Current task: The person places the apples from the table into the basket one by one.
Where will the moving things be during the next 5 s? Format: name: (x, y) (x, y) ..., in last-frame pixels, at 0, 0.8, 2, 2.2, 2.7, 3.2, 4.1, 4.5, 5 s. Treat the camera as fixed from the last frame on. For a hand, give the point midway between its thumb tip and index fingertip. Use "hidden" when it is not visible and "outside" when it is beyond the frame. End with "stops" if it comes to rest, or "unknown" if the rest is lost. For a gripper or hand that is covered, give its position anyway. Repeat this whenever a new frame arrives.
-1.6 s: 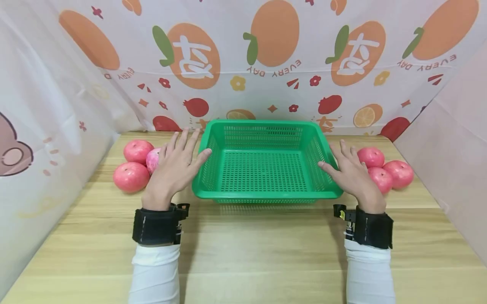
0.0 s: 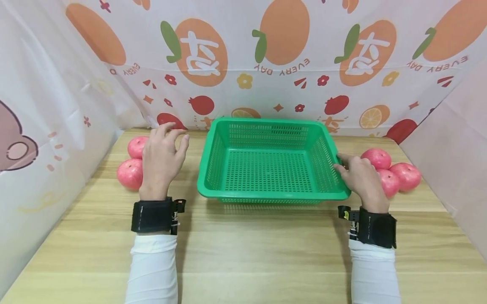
streaked purple-pink apple: (164, 158) (164, 158) (173, 162) (174, 162) (174, 157) (175, 142) (194, 122) (210, 115) (217, 114)
left hand: (171, 134) (169, 151) (168, 158) (168, 160) (167, 154) (167, 138) (186, 121) (202, 114) (209, 112)

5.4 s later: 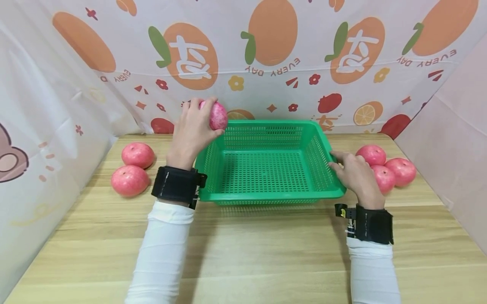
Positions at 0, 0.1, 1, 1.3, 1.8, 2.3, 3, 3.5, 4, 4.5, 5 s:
streaked purple-pink apple: (213, 116) (216, 114) (226, 117) (229, 120) (230, 126) (230, 131) (230, 135) (229, 139) (229, 142) (229, 144) (230, 147)
left hand: (207, 114) (209, 112) (220, 117) (223, 118) (223, 124) (225, 130) (224, 134) (222, 137) (221, 140) (221, 142) (222, 145)

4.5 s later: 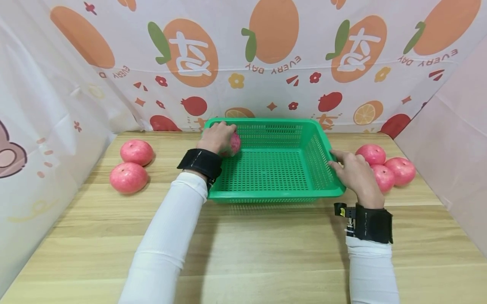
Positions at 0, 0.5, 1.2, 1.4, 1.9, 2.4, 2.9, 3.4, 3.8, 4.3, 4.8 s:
left hand: (221, 140) (221, 143) (221, 146) (221, 146) (222, 145) (224, 144) (221, 139) (218, 132) (209, 129) (199, 132) (192, 132)

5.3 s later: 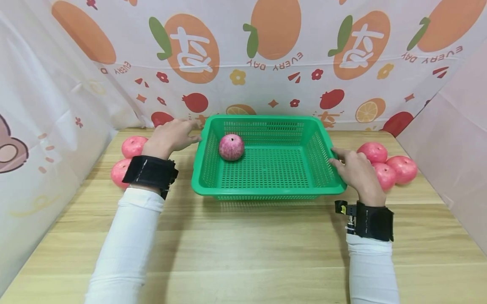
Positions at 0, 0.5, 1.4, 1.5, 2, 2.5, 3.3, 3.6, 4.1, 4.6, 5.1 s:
left hand: (187, 133) (178, 137) (169, 144) (168, 144) (166, 148) (165, 148) (135, 144) (129, 150) (127, 159) (126, 161) (128, 165)

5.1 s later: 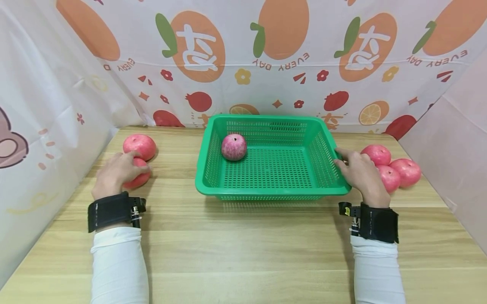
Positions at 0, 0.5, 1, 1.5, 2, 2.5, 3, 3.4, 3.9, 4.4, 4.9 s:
pinkish-red apple: (132, 173) (133, 173) (132, 172) (132, 167) (136, 149) (141, 148) (149, 143) (161, 139) (180, 134) (198, 127) (207, 129)
left hand: (130, 163) (131, 168) (128, 169) (128, 161) (131, 144) (137, 144) (143, 140) (156, 137) (175, 132) (193, 126) (202, 126)

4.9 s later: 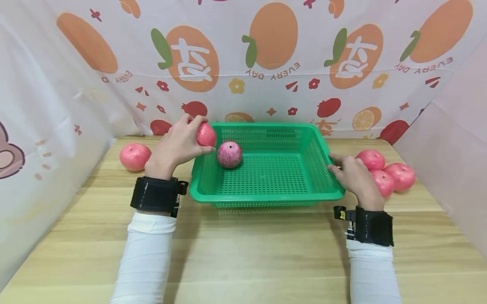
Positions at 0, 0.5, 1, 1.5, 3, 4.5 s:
pinkish-red apple: (201, 137) (211, 130) (221, 127) (228, 126) (245, 127) (257, 136)
left hand: (197, 134) (206, 128) (217, 128) (224, 128) (240, 129) (252, 137)

